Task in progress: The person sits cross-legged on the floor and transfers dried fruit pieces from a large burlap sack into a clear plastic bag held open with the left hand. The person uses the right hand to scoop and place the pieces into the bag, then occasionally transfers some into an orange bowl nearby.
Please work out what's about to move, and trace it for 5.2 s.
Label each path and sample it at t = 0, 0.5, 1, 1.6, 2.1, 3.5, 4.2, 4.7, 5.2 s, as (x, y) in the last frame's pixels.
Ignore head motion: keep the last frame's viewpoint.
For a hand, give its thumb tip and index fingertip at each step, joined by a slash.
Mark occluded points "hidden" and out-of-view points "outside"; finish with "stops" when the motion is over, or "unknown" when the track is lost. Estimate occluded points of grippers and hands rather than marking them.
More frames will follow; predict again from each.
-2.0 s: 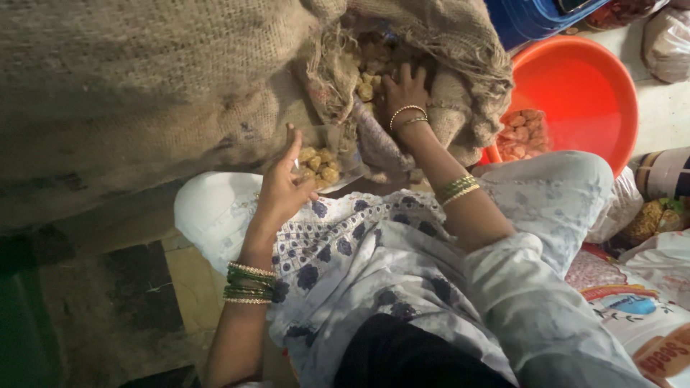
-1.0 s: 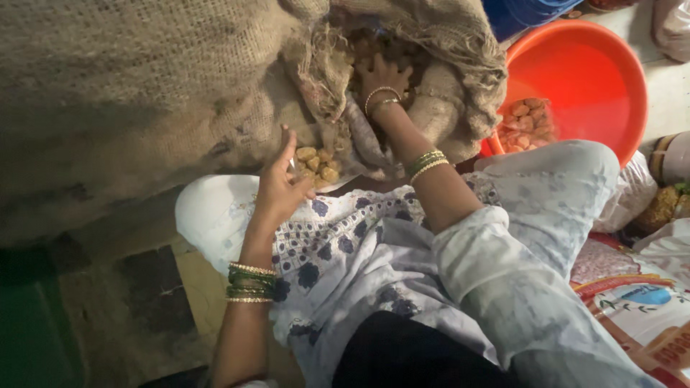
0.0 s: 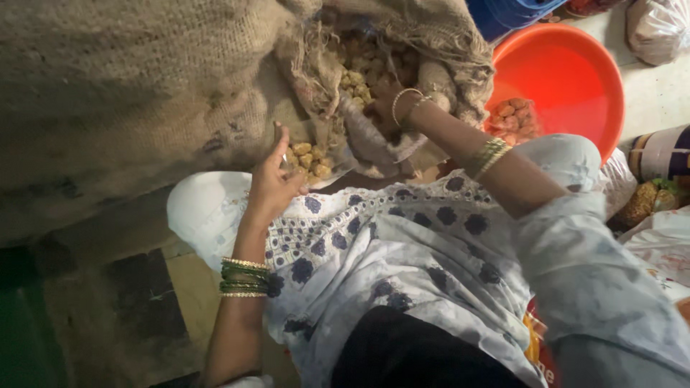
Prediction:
clear plastic bag of dried pieces: (309, 158) (308, 159) (311, 160) (307, 160) (301, 166) (304, 155) (568, 102) (605, 136) (510, 99)
handful of yellow dried pieces: hidden hidden (380, 96) (354, 110) (302, 163) hidden hidden hidden hidden
left hand: (299, 176)/(283, 129) (299, 176)/(281, 128) (299, 179)/(282, 129) (299, 180)/(281, 136) (300, 177)/(277, 130) (291, 178)/(272, 118) (490, 81)/(493, 35) (513, 232)/(524, 225) (522, 231)/(533, 231)
right hand: (376, 124)/(364, 113) (395, 129)/(383, 123) (379, 109)/(367, 86) (368, 100)/(355, 71) (307, 153)/(295, 142) (341, 174)/(338, 160) (681, 104)/outside (678, 125)/(675, 124) (528, 111)/(528, 122)

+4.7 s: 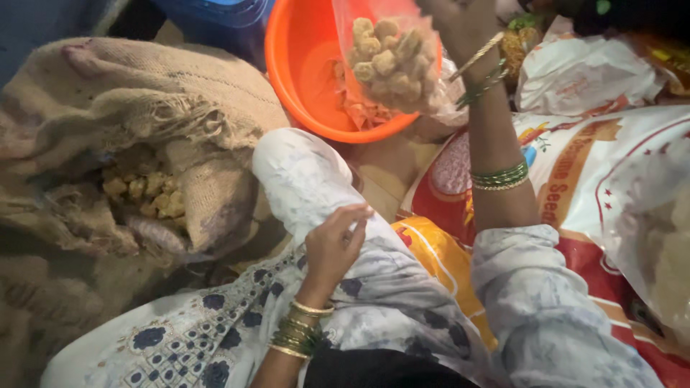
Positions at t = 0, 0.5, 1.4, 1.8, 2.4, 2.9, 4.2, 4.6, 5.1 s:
clear plastic bag of dried pieces: (388, 59) (319, 64) (363, 55) (366, 50) (348, 71) (340, 63) (326, 71) stops
left hand: (361, 223)/(365, 211) (373, 210)/(377, 209) (368, 208)/(369, 207) (367, 214)/(369, 211) (364, 213)/(366, 211) (367, 202)/(368, 201) (355, 277)/(364, 277) (356, 251)/(362, 243) (353, 249)/(355, 243)
right hand: (426, 11)/(423, 11) (335, 69)/(346, 76) (350, 81)/(338, 70) (354, 74)/(360, 71) (379, 71)/(378, 70) (366, 81)/(363, 78) (225, 206)/(198, 203) (224, 201)/(210, 198) (220, 210)/(217, 208)

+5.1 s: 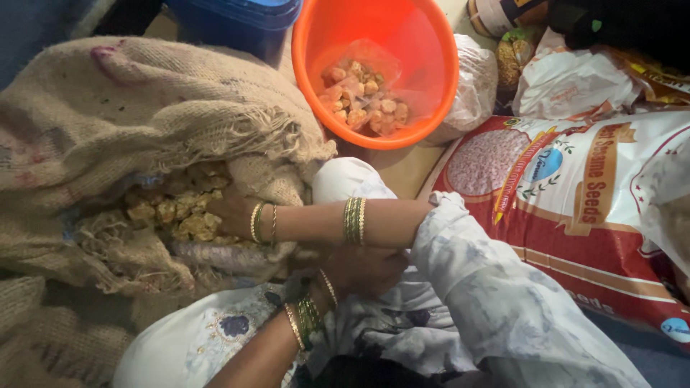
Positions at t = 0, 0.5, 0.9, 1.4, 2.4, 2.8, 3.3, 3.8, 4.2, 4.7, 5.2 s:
frayed open burlap sack: (172, 156) (172, 156) (172, 156) (172, 156) (172, 156) (172, 156) (172, 156) (172, 156) (172, 156) (172, 156) (223, 136)
handful of yellow dried pieces: hidden hidden (216, 180) (372, 62) hidden hidden hidden hidden hidden hidden hidden
left hand: (401, 269)/(401, 263) (394, 279)/(408, 274) (393, 280)/(410, 275) (387, 278)/(399, 275) (396, 272)/(405, 265) (397, 266)/(405, 256) (397, 262)/(404, 253) (396, 271)/(406, 264) (399, 270)/(409, 263) (273, 177)/(267, 179) (206, 133)/(174, 110)
right hand: (234, 229)/(229, 228) (233, 221)/(212, 223) (249, 205)/(231, 182) (364, 77)/(365, 59) (199, 250)/(172, 251) (210, 247)/(177, 242) (213, 246)/(190, 247) (217, 230)/(197, 231) (229, 234)/(206, 235) (257, 218)/(243, 211) (297, 191)/(295, 189)

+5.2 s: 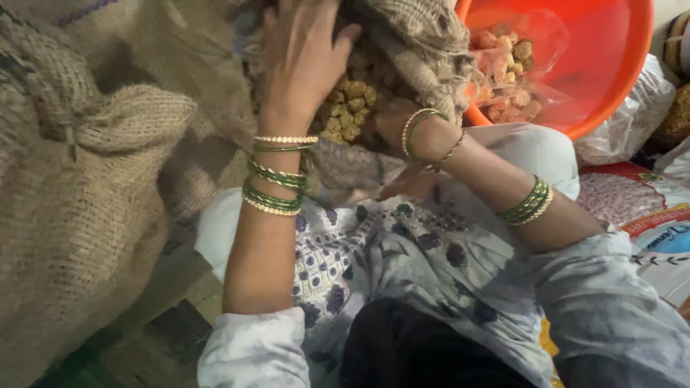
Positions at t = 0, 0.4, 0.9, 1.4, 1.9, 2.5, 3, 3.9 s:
frayed open burlap sack: (350, 43) (347, 47) (313, 34) (319, 36) (319, 35) (309, 44) (322, 53) (317, 55)
handful of yellow dried pieces: hidden hidden hidden hidden hidden (330, 142) (498, 54) hidden
left hand: (352, 30)/outside (380, 35)/outside (392, 10)/outside (384, 12)/outside (348, 5)/outside outside outside/(336, 17) outside/(339, 15)
right hand: (393, 134)/(390, 131) (363, 115)/(349, 103) (331, 130)/(319, 115) (328, 139)/(317, 120) (333, 127)/(328, 107) (338, 143)/(308, 123) (494, 42)/(494, 29) (465, 76)/(469, 66)

